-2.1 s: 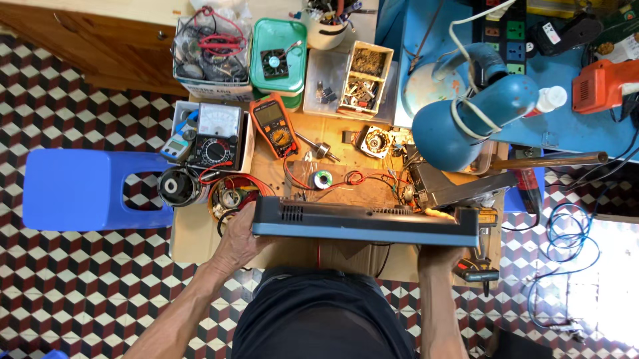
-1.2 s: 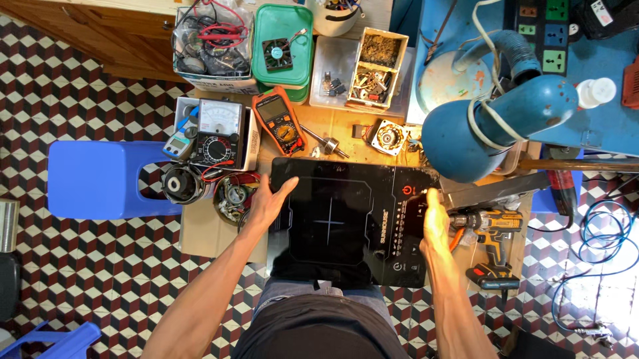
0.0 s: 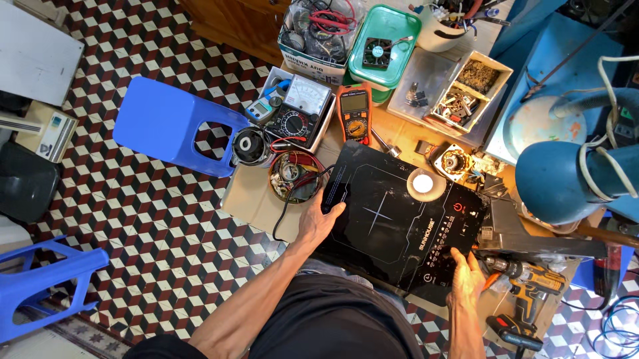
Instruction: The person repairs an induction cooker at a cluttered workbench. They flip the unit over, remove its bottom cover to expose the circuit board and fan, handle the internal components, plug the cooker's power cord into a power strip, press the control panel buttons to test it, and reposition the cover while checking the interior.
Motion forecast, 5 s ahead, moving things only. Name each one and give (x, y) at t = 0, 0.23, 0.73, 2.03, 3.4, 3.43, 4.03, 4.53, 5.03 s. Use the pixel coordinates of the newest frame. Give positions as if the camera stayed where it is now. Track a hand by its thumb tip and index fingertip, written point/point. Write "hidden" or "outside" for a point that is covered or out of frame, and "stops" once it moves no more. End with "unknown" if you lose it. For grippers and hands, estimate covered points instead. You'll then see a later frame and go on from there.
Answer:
induction cooker base with copper coil: (399, 223) (401, 221) (408, 205) stops
black cooker top with green circuit board: (399, 221) (403, 218) (407, 232) (398, 341) (369, 301) (369, 301) (372, 303) (367, 300) (380, 305)
left hand: (342, 205)/(321, 187) (345, 198)/(324, 181) (305, 188)/(313, 202) (292, 276)/(304, 267) (290, 267)/(310, 264) (290, 267)/(311, 264) (295, 265)/(313, 261) (293, 268)/(311, 259) (315, 261)/(326, 246)
right hand: (453, 249)/(468, 248) (457, 250)/(471, 250) (493, 283)/(481, 274) (553, 344)/(505, 348) (437, 341)/(441, 332) (437, 341)/(440, 332) (438, 338)/(437, 328) (457, 323)/(434, 315) (461, 353)/(438, 339)

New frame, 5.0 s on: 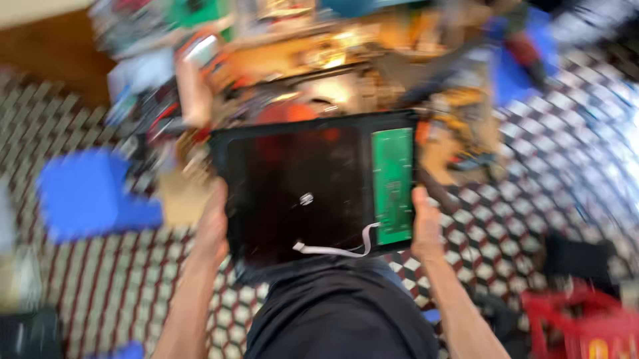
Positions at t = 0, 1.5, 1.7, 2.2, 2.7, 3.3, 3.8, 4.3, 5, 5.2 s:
black cooker top with green circuit board: (318, 193) outside (535, 341) (491, 332) (543, 329) outside outside outside stops
left hand: (216, 184)/(235, 173) outside/(559, 349) (597, 338)/(567, 320) (554, 321)/(532, 308) (612, 317)/(572, 303) outside outside outside outside outside
right hand: (419, 192)/(399, 197) outside outside outside outside outside outside outside outside outside

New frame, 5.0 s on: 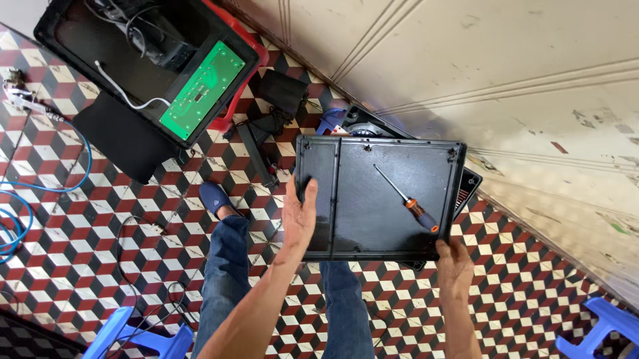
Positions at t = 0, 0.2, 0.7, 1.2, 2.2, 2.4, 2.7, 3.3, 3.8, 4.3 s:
dark gray plastic cover panel: (377, 199) (381, 198) (396, 187) (392, 186) (361, 161) (363, 162) (358, 157) (309, 146) stops
orange and black screwdriver: (409, 202) (409, 211) (412, 211) (412, 208) (379, 190) (386, 190) (377, 181) (340, 188) stops
dark gray motor unit with angled stand: (265, 125) (265, 125) (265, 125) (265, 125) (265, 125) (265, 125) (265, 125) (265, 125) (265, 125) (255, 147)
left hand: (314, 180)/(305, 169) (324, 168)/(310, 156) (350, 152)/(330, 127) (322, 151)/(330, 152) (289, 122)/(302, 118) (272, 120)/(281, 119) (190, 167)/(199, 167) (101, 195)/(121, 188) (154, 215)/(175, 209) (188, 225)/(205, 223)
right hand: (441, 240)/(443, 236) (425, 256)/(429, 254) (438, 242)/(431, 249) (439, 213)/(434, 208) (407, 195)/(395, 194) (401, 186)/(389, 185) (388, 176)/(381, 180) (295, 224)/(313, 216) (204, 159)/(230, 158) (242, 162)/(259, 148)

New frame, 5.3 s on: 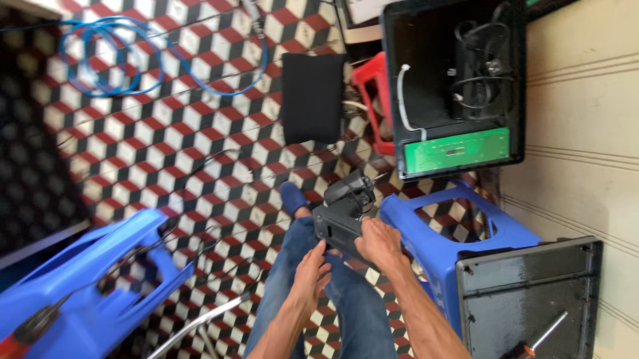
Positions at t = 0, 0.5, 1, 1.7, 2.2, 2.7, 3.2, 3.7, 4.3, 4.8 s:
dark gray motor unit with angled stand: (346, 211) (292, 217) outside outside outside outside outside hidden hidden hidden
left hand: (322, 238)/(319, 247) (283, 248)/(314, 249) outside outside (430, 34)/(406, 41) (274, 176)/(275, 172) (243, 261)/(271, 247) outside outside outside
right hand: (363, 239)/(368, 229) (329, 290)/(322, 271) (426, 101)/(495, 12) (377, 231)/(403, 211) (389, 250)/(415, 226) (418, 252)/(425, 225) (357, 267)/(351, 234) outside/(219, 353) outside outside

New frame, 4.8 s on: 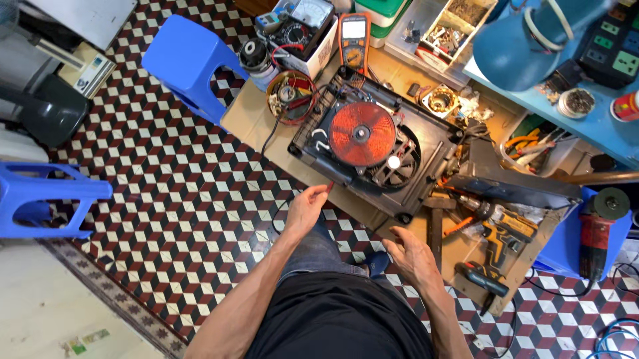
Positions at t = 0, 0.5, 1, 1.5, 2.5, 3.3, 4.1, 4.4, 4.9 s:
left hand: (325, 194)/(324, 186) (336, 127)/(337, 121) (343, 128)/(343, 128) (339, 126)/(339, 124) (383, 131)/(383, 132) (369, 135)/(374, 128) (333, 177)/(344, 138) stops
right hand: (386, 242)/(394, 227) (375, 221)/(386, 219) (381, 197)/(394, 197) (382, 197)/(401, 188) (386, 191)/(399, 190) (386, 206)/(403, 200) (377, 207)/(396, 192) stops

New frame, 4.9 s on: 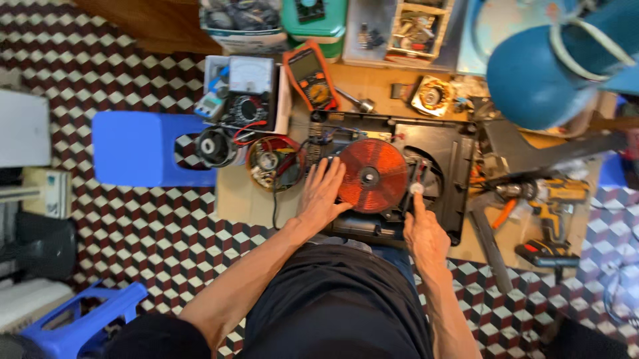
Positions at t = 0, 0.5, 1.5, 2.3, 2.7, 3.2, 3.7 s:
black cooker power cord: (275, 209) (275, 209) (282, 233) (300, 315) (312, 321) outside outside
left hand: (351, 207)/(343, 165) (262, 233)/(258, 230) (269, 231)/(280, 230) (269, 304)/(289, 296) (240, 284)/(250, 276) (320, 290)/(311, 288) (535, 340)/(535, 289)
right hand: (407, 217)/(418, 193) (424, 243)/(444, 225) (286, 265)/(289, 263) (350, 290)/(334, 303) (475, 317)/(467, 320) outside (522, 321)/(521, 307)

